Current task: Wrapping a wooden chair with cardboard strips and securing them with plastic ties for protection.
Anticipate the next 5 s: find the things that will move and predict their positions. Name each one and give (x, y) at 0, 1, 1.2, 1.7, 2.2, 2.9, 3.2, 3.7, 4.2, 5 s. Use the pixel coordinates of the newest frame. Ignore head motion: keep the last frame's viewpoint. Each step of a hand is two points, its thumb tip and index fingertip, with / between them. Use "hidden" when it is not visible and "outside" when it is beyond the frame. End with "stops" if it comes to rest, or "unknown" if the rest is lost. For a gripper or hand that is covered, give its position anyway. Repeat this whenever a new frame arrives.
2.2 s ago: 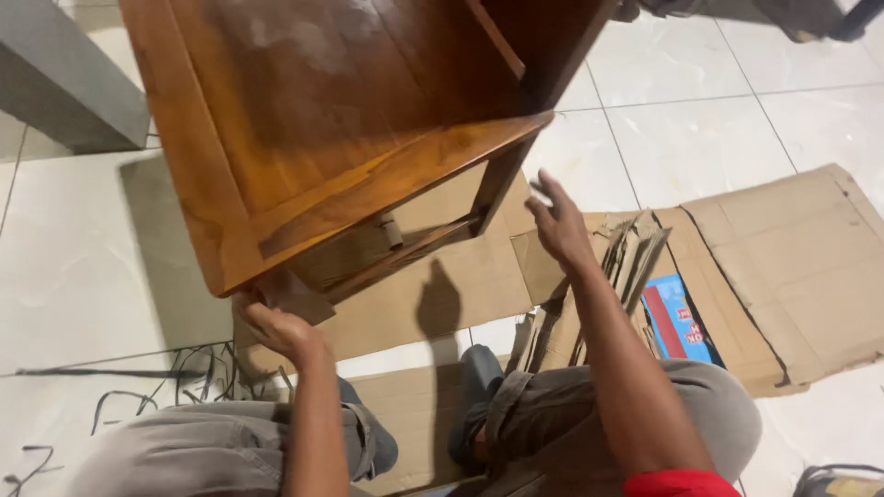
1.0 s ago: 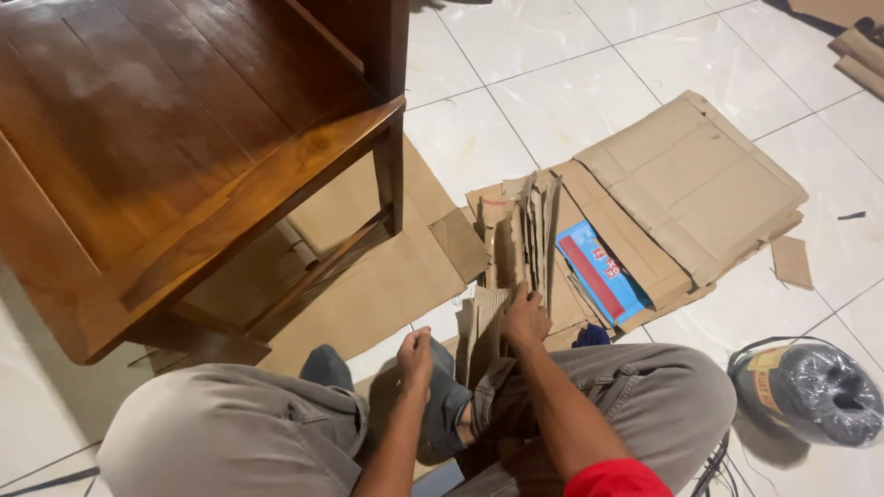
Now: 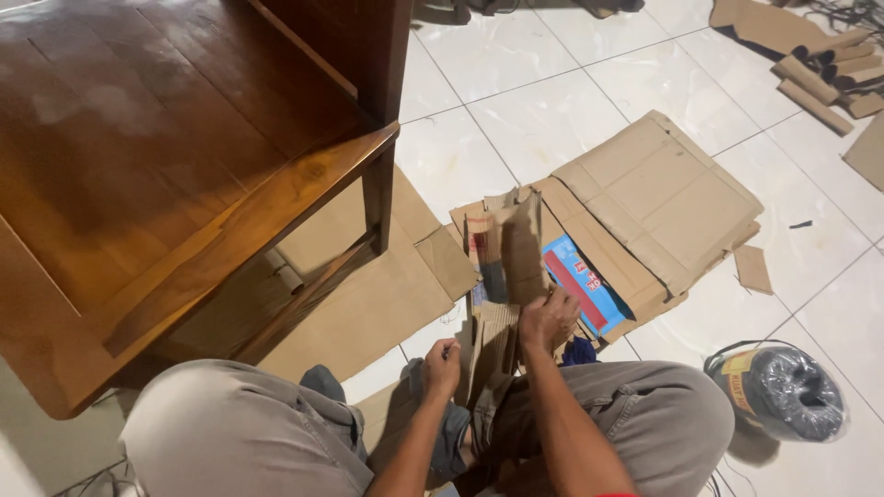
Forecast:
curled cardboard strip: (522, 251) (444, 246) (427, 238) (437, 203) (411, 208) (388, 215) (386, 209) (381, 206) stops
left hand: (456, 346)/(457, 342) (438, 284)/(428, 249) (432, 269)/(428, 245) (435, 232)/(435, 202) (412, 221)/(395, 209) (387, 227)/(367, 221) (379, 225)/(360, 220) (367, 210)/(366, 219) (388, 199)/(373, 195) (385, 202)/(373, 240)
right hand: (547, 298)/(551, 289) (437, 301)/(455, 271) (431, 255)/(438, 199) (441, 209)/(431, 166) (421, 218)/(418, 191) (393, 217)/(394, 189) (378, 206)/(385, 178) (380, 206)/(378, 176) (367, 203)/(377, 184) (376, 211)/(390, 204)

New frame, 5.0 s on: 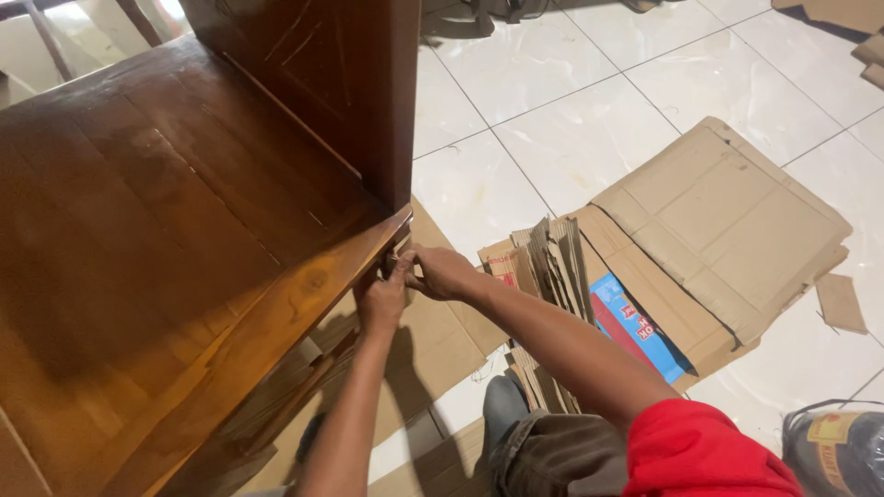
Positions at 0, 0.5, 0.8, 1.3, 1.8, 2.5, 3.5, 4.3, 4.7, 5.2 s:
left hand: (408, 261)/(398, 303) (407, 271)/(390, 312) (401, 287)/(390, 320) (488, 308)/(487, 325) (636, 402)/(631, 409) (571, 374)/(567, 376) outside outside outside outside
right hand: (399, 278)/(413, 264) (433, 282)/(437, 254) (450, 285)/(452, 256) (571, 292)/(570, 270) (614, 408)/(607, 405) (601, 354)/(596, 345) outside outside outside outside

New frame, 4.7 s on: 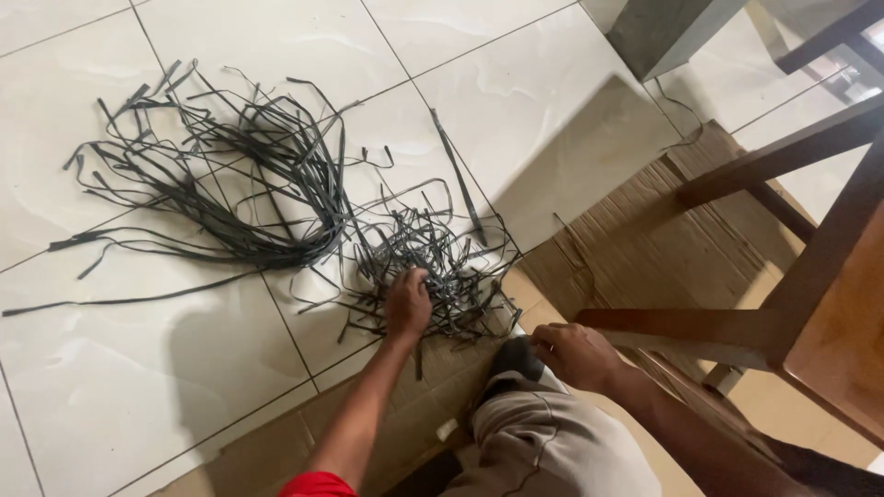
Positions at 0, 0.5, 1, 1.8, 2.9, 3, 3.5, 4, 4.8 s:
tangled pile of short black ties: (421, 269) (429, 270) (457, 262) (475, 290) (449, 273) (578, 301) stops
single black plastic tie: hidden hidden hidden hidden (568, 367) (572, 369) (744, 410) outside outside
left hand: (422, 285)/(425, 272) (440, 303)/(447, 271) (495, 264)/(495, 258) (535, 346)/(542, 324) (492, 324)/(499, 310) (495, 318)/(500, 306) (681, 377)/(683, 374) outside (800, 462)/(822, 445)
right hand: (538, 351)/(537, 349) (547, 358)/(543, 356) (565, 350)/(565, 348) (573, 382)/(570, 380) (635, 357)/(637, 347) (640, 362)/(650, 356) (752, 432)/(748, 433) outside outside

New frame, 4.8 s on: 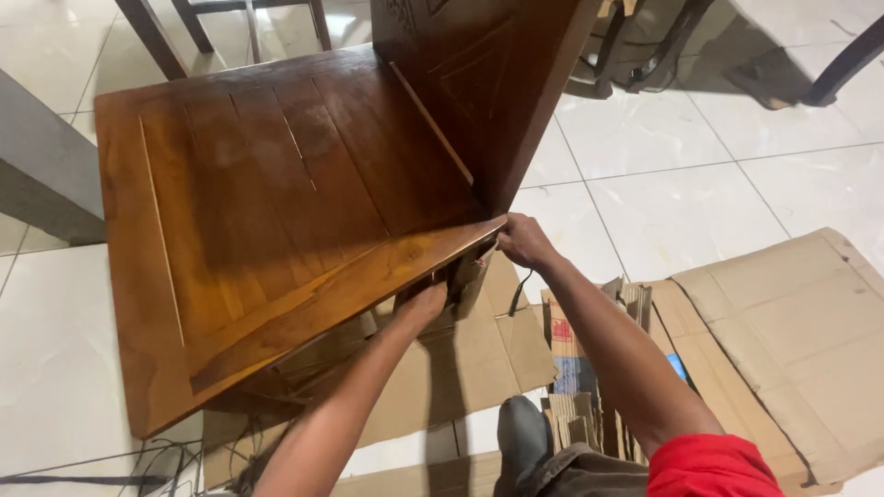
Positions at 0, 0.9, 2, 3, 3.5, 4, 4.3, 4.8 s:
single black plastic tie: (514, 276) (485, 249) (475, 264) (486, 290) (472, 285) (468, 280) (474, 286) (470, 279)
left hand: (438, 298)/(435, 273) (447, 272)/(429, 267) (474, 284)/(478, 283) (488, 290)/(490, 286) (472, 306)/(477, 292) (466, 296)/(468, 293) (465, 296)/(464, 293) (463, 287)/(466, 293)
right hand: (498, 236)/(491, 233) (482, 246)/(484, 248) (475, 265)/(485, 261) (496, 309)/(501, 311) (464, 286)/(474, 289) (475, 288)/(482, 286) (477, 297)/(480, 295) (486, 300)/(481, 288)

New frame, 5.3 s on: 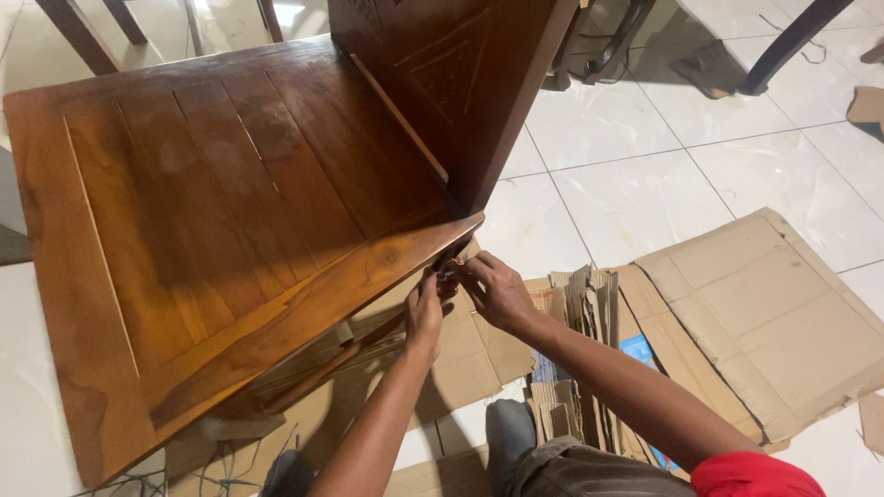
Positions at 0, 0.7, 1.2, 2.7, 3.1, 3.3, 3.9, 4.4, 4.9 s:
left hand: (430, 274)/(447, 282) (451, 278)/(446, 272) (450, 282)/(447, 276) (426, 282)/(421, 281) (436, 282)/(431, 282) (443, 285)/(449, 283) (447, 298)/(458, 292) (442, 294)/(445, 289) (429, 277)/(442, 283)
right hand: (461, 278)/(462, 276) (459, 273)/(462, 268) (457, 277)/(455, 272) (476, 266)/(475, 265) (475, 271)/(472, 268) (473, 289)/(469, 276) (454, 281)/(459, 278) stops

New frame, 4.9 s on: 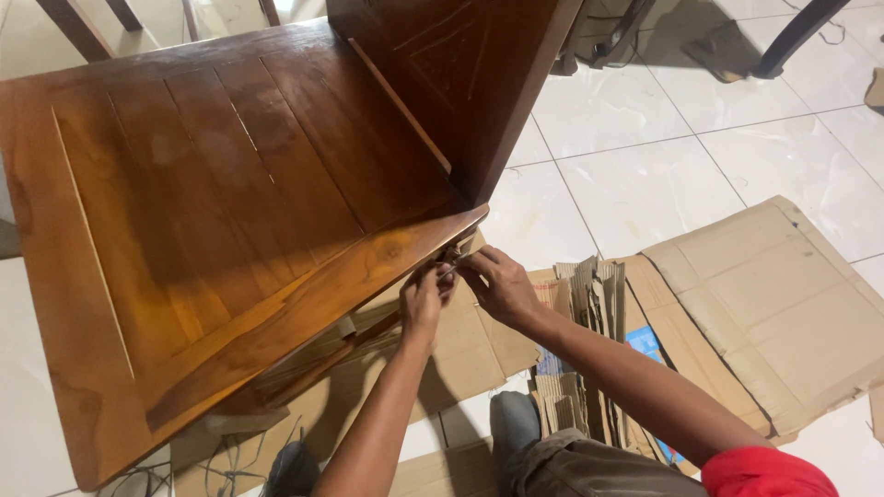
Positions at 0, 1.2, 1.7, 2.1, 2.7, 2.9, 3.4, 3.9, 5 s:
left hand: (437, 271)/(450, 277) (453, 271)/(451, 272) (450, 269)/(450, 271) (455, 274)/(455, 269) (449, 276)/(452, 273) (440, 272)/(454, 276) (449, 269)/(443, 269) (450, 266)/(449, 278) (336, 416)/(336, 412)
right hand: (464, 270)/(461, 267) (468, 268)/(466, 261) (465, 269)/(459, 267) (463, 277)/(460, 272) (477, 272)/(471, 272) (488, 257)/(484, 259) (486, 258)/(495, 261) (489, 239)/(492, 242) (412, 392)/(422, 383)

